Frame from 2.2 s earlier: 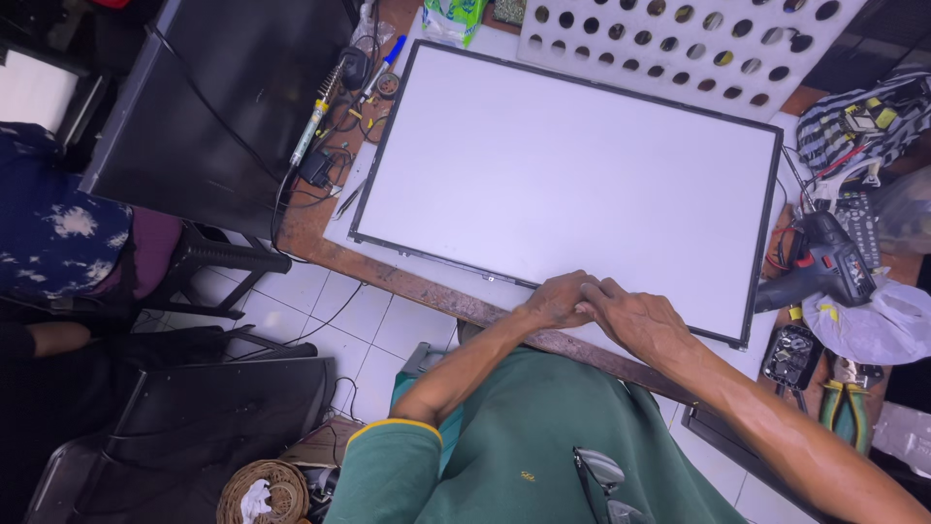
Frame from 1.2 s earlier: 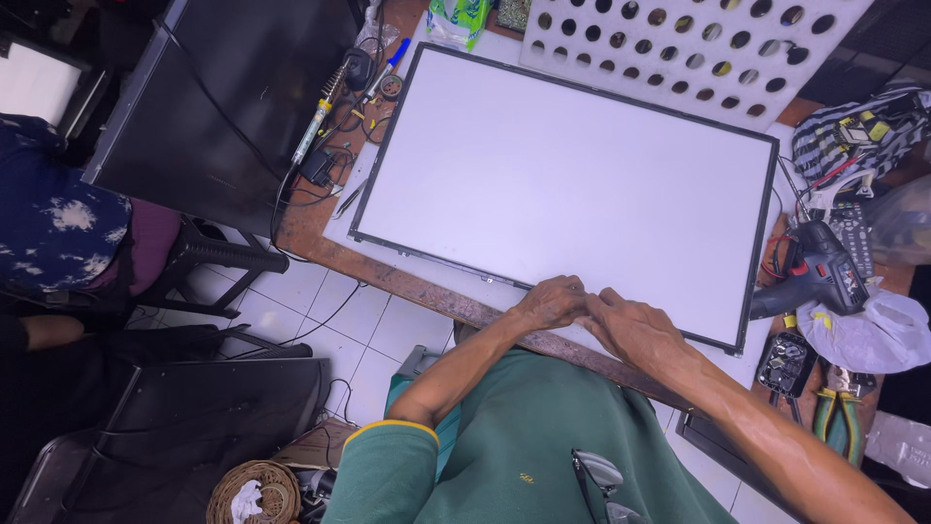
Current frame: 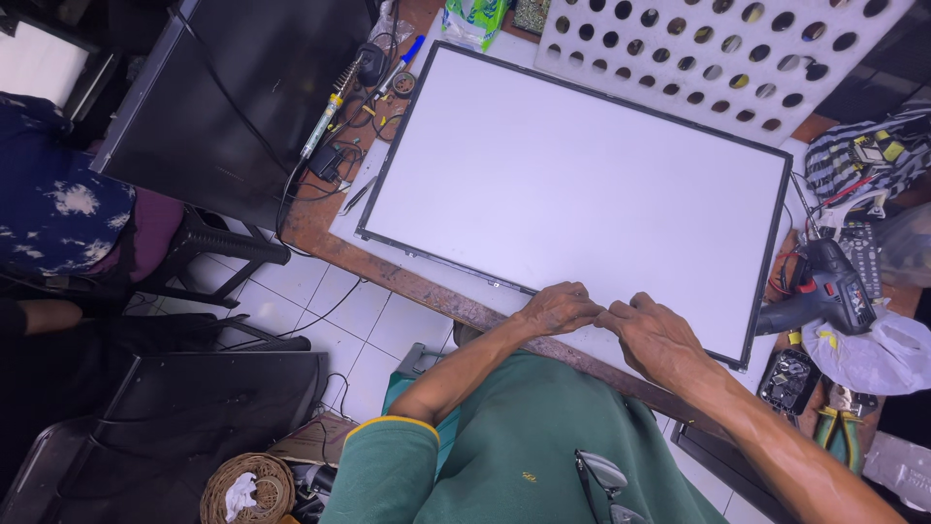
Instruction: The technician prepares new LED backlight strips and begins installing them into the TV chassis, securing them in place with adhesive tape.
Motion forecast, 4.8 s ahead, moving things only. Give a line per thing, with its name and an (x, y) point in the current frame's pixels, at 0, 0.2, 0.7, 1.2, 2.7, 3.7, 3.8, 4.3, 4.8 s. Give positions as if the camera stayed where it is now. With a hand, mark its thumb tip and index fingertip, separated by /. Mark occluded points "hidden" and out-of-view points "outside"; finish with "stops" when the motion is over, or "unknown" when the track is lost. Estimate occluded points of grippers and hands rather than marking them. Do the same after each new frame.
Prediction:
small screwdriver with clear and red handle: hidden hidden (632, 307) (643, 317) (626, 353) (623, 352) (622, 352) (572, 325) (450, 256)
left hand: (595, 320)/(597, 315) (594, 318)/(598, 312) (573, 313)/(572, 300) (578, 314)/(575, 304) (571, 313)/(562, 300) (384, 203)/(365, 193) (371, 205)/(348, 193) (370, 206)/(359, 216) (365, 201)/(365, 201)
right hand: (627, 331)/(607, 328) (629, 335)/(607, 324) (638, 313)/(625, 298) (652, 317)/(642, 296) (602, 319)/(596, 318) (598, 316)/(598, 317) (598, 314)/(598, 314) (539, 292)/(544, 291) (422, 231)/(430, 226)

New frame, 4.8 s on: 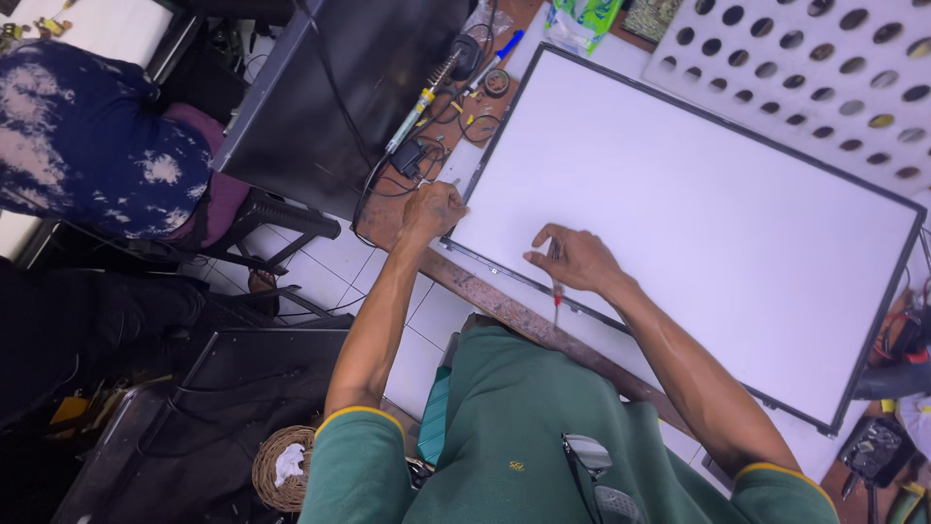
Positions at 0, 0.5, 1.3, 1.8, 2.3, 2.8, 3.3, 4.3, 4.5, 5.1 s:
black rectangular plastic bezel frame: (684, 233) (674, 222) (663, 208) (673, 205) (670, 200) (676, 202) (684, 205) stops
small screwdriver with clear and red handle: (557, 288) (489, 217) (434, 231) hidden hidden hidden hidden hidden hidden hidden
left hand: (460, 210)/(459, 209) (436, 237)/(447, 226) (445, 246)/(448, 226) (449, 232)/(447, 218) (445, 232)/(444, 219) (434, 235)/(438, 243) (439, 236)/(437, 245) (439, 224)/(434, 232) (446, 235)/(443, 237) (452, 224)/(442, 214)
right hand: (532, 259)/(537, 252) (496, 209)/(497, 198) (434, 234)/(428, 228) (440, 199)/(451, 195) (434, 208)/(424, 201) (425, 226)/(420, 209) (411, 224)/(416, 219) (432, 224)/(416, 213) (439, 234)/(411, 214) (451, 216)/(425, 205)

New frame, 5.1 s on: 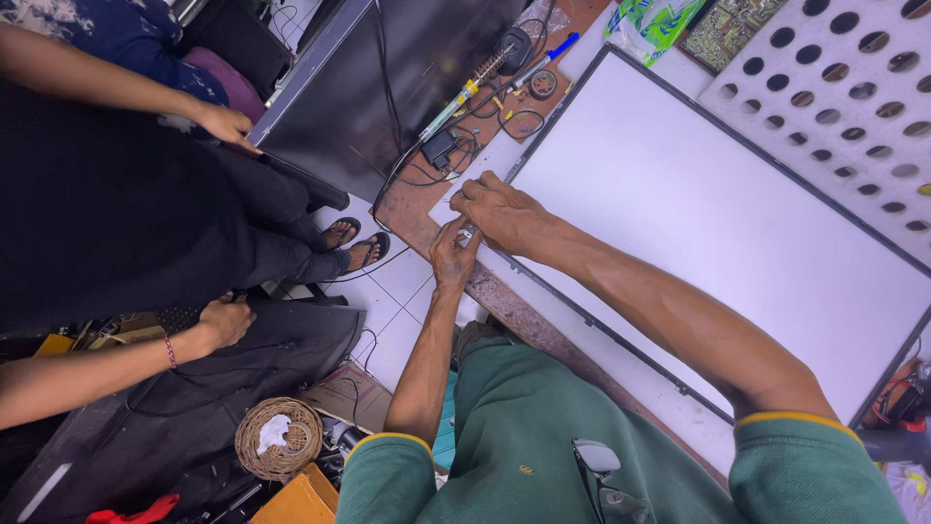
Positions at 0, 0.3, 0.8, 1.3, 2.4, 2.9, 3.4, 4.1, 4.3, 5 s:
black rectangular plastic bezel frame: (724, 247) (725, 248) (721, 249) (722, 256) (728, 278) (731, 275) (733, 276) (729, 275) (723, 272) (722, 270)
small screwdriver with clear and red handle: hidden hidden (569, 238) (640, 286) (739, 371) (774, 420) (775, 433) (760, 442) (756, 440) (747, 445)
left hand: (480, 228)/(471, 216) (472, 227)/(473, 216) (478, 251)/(496, 246) (565, 313)/(570, 296) (615, 356)/(605, 330) (649, 373)/(636, 350) (647, 370)/(638, 349) (665, 387)/(662, 359) (682, 400)/(687, 380) (680, 397)/(681, 379)
right hand: (485, 225)/(460, 209) (495, 221)/(467, 203) (577, 229)/(574, 218) (629, 292)/(630, 274) (737, 370)/(737, 358) (777, 425)/(778, 413) (775, 437)/(773, 423) (765, 454)/(751, 440) (760, 461)/(749, 439) (743, 475)/(736, 457)

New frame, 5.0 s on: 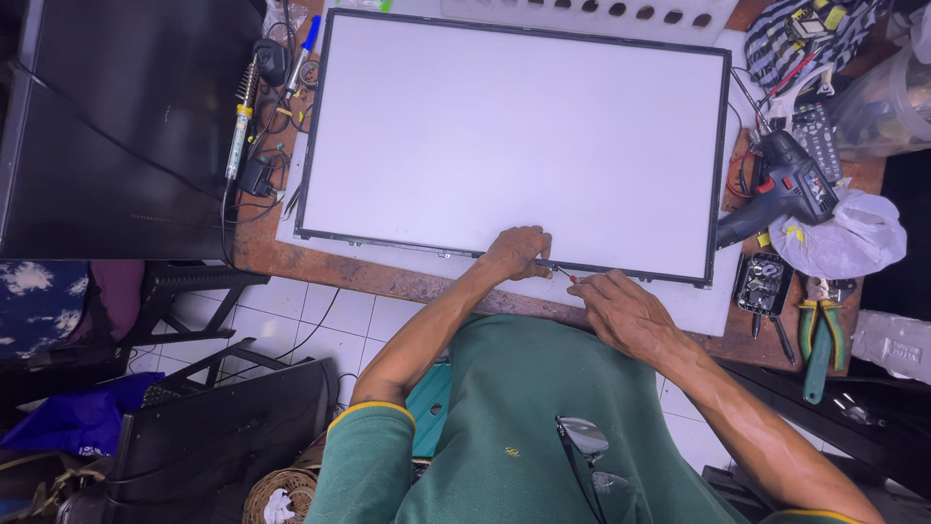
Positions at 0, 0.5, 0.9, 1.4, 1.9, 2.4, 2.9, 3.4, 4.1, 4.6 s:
black rectangular plastic bezel frame: (514, 146) (515, 147) (514, 147) (508, 151) (503, 150) (483, 146) (452, 144) (449, 138) (440, 127) (483, 140)
small screwdriver with clear and red handle: (577, 281) (582, 277) (581, 267) (512, 241) (360, 245) (355, 239) (316, 234) (301, 229) hidden hidden
left hand: (546, 275)/(540, 260) (545, 275)/(542, 259) (554, 263)/(549, 256) (429, 233)/(441, 237) (312, 251)/(322, 245) (298, 243)/(309, 236) (296, 242)/(297, 234) (299, 241)/(301, 235) (355, 269)/(350, 266) (411, 236)/(427, 239)
right hand: (587, 308)/(575, 296) (597, 297)/(581, 285) (593, 279)/(579, 266) (520, 194)/(517, 177) (358, 256)/(360, 237) (350, 249)/(359, 238) (304, 246)/(318, 233) (291, 236)/(300, 226) (274, 230)/(278, 220) (356, 273)/(365, 257)

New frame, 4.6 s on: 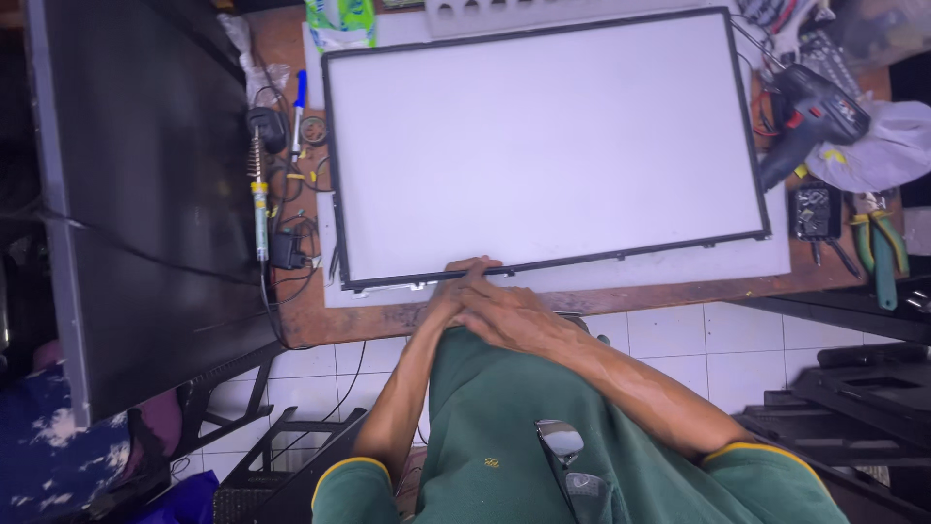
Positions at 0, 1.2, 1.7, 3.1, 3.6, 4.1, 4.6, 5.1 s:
black rectangular plastic bezel frame: (543, 150) (568, 149) (559, 148) stops
small screwdriver with clear and red handle: hidden (687, 294) hidden hidden hidden (586, 328) (559, 331) (565, 332)
left hand: (487, 264)/(500, 261) (518, 269)/(515, 292) (510, 272)/(514, 285) (516, 272)/(513, 291) (514, 273)/(512, 293) (517, 269)/(513, 293) (518, 263)/(509, 287) (515, 267)/(516, 281)
right hand: (460, 318)/(459, 300) (645, 255)/(634, 244) (565, 278)/(555, 270) (542, 274)/(543, 272) (546, 287)/(545, 282) (542, 268)/(546, 282) (551, 269)/(545, 275) (561, 269)/(561, 276)

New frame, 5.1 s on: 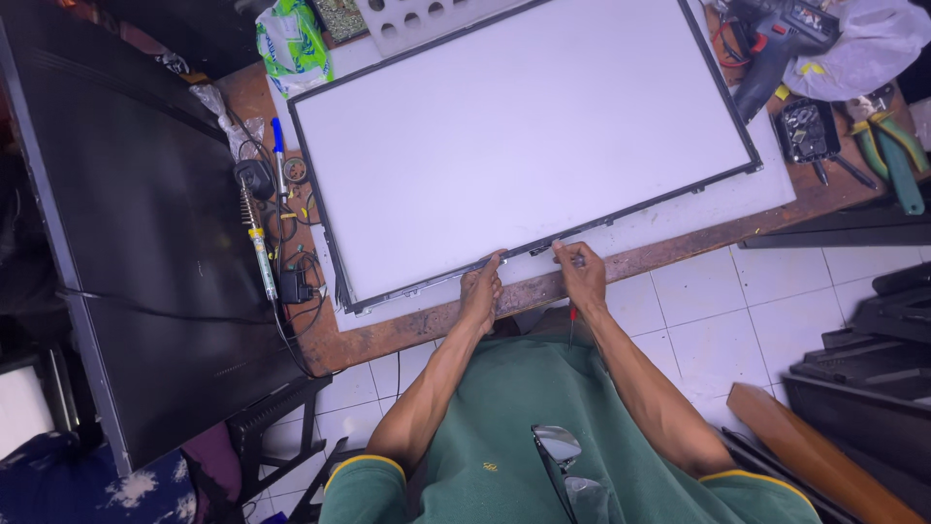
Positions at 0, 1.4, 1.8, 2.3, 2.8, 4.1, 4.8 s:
black rectangular plastic bezel frame: (519, 134) (517, 130) (518, 131) (522, 129) (522, 63) outside outside
small screwdriver with clear and red handle: (572, 309) (583, 299) (568, 301) (569, 303) (639, 274) (653, 177) (577, 222)
left hand: (500, 253)/(505, 266) (503, 252)/(502, 276) (507, 256)/(510, 271) (505, 248)/(509, 252) (446, 182)/(466, 171) outside (269, 169)/(280, 170)
right hand: (554, 247)/(556, 254) (561, 234)/(562, 245) (566, 242)/(564, 249) (577, 241)/(570, 245) (657, 195)/(650, 197) (636, 102)/(633, 109) (539, 164)/(538, 166)

